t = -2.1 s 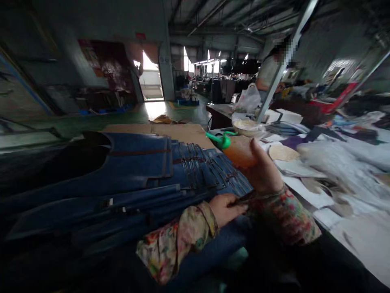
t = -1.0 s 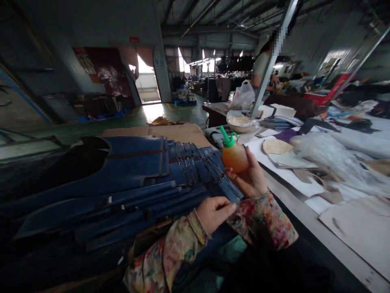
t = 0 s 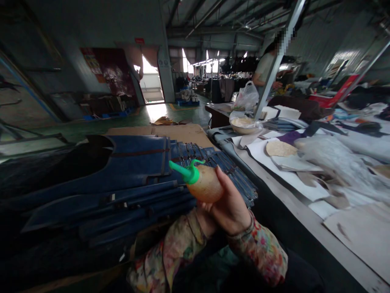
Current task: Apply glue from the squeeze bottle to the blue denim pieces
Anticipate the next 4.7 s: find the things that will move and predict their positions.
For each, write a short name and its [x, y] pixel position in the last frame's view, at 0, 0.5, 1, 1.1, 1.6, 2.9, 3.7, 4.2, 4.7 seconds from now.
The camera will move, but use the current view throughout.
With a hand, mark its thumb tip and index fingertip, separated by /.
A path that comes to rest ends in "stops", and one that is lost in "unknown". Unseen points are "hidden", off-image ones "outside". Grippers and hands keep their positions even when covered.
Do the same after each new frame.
amber glue squeeze bottle with green nozzle: [204, 181] [206, 172] [210, 169] [211, 169] [213, 161] [219, 154] [223, 151] stops
right hand: [214, 168]/[201, 171] [214, 174]/[214, 166] unknown

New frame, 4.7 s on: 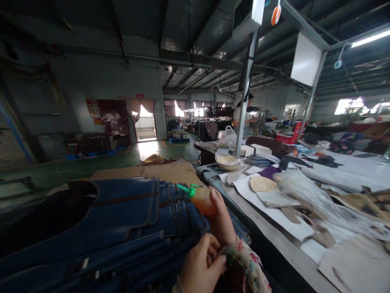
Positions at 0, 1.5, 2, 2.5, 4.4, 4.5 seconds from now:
left hand: [219, 262]/[221, 255] [235, 263]/[239, 257] outside [245, 266]/[255, 250] [216, 273]/[221, 271] [217, 270]/[218, 270]

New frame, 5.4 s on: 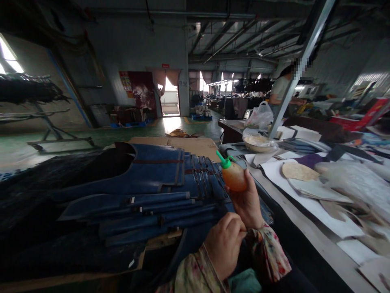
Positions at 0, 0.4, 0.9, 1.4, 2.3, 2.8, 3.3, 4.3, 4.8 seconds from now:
amber glue squeeze bottle with green nozzle: [233, 175] [231, 178] [235, 173] [235, 172] [235, 173] [240, 172] [244, 172] [233, 174] [217, 157]
left hand: [241, 235]/[244, 236] [238, 228]/[240, 232] [244, 237]/[249, 231] [240, 230]/[247, 230] [244, 222]/[240, 233] [243, 233]/[250, 229] [247, 225]/[251, 221] [254, 249]/[250, 234] [153, 187]/[153, 184]
right hand: [246, 169]/[236, 168] [244, 171]/[233, 169] [249, 169]/[238, 167] [250, 172]/[244, 164] [249, 170]/[241, 164] [256, 169]/[246, 167] [259, 171]/[249, 167] [244, 173]/[242, 163] [225, 150]/[225, 145]

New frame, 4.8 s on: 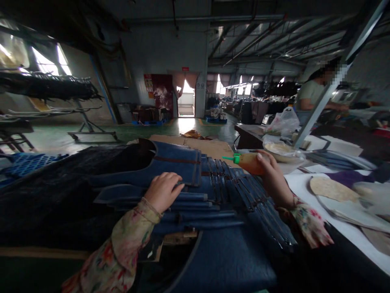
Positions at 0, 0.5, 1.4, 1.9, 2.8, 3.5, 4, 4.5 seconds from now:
amber glue squeeze bottle with green nozzle: [249, 162] [219, 144] [204, 138] [203, 138] [204, 140] [205, 146] [205, 148] [205, 152]
left hand: [183, 184]/[182, 181] [168, 177]/[170, 181] [166, 171]/[169, 174] [167, 170]/[170, 172] [168, 170]/[171, 172] [168, 171]/[171, 173] stops
right hand: [259, 156]/[257, 150] [221, 137]/[224, 136] [202, 132]/[206, 133] [201, 133]/[205, 134] [203, 134]/[206, 136] [205, 143]/[207, 140] [205, 145]/[207, 142] [205, 150]/[206, 146]

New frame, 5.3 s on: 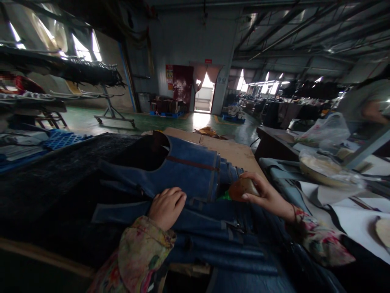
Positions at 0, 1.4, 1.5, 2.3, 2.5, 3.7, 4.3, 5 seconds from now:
amber glue squeeze bottle with green nozzle: [240, 190] [236, 168] [237, 169] [233, 153] [232, 149] [232, 142] [231, 151] [233, 156]
left hand: [184, 196]/[186, 197] [183, 195]/[185, 196] [183, 195]/[185, 195] [184, 190]/[186, 191] [184, 189]/[187, 189] [185, 186]/[188, 187] [184, 187]/[187, 188] [183, 190]/[186, 191]
right hand: [244, 194]/[242, 177] [238, 172]/[241, 159] [238, 172]/[240, 159] [233, 154]/[237, 145] [233, 149]/[237, 141] [232, 136]/[235, 136] [233, 146]/[233, 145] [234, 152]/[235, 149]

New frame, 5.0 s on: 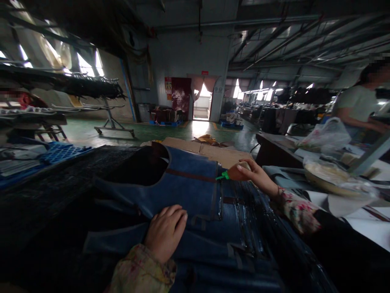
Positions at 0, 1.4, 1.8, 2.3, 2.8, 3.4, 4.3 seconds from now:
amber glue squeeze bottle with green nozzle: [237, 172] [232, 218] [227, 223] [227, 198] [226, 186] [226, 172] [228, 160]
left hand: [184, 216]/[187, 215] [178, 225]/[182, 226] [175, 227]/[178, 228] [173, 228]/[177, 228] [173, 225]/[177, 225] [175, 220]/[178, 219] [177, 214]/[181, 213]
right hand: [239, 168]/[239, 163] [235, 222]/[232, 202] [231, 229]/[228, 207] [228, 202]/[229, 185] [228, 190]/[232, 175] [227, 174]/[231, 162] [226, 155]/[230, 154]

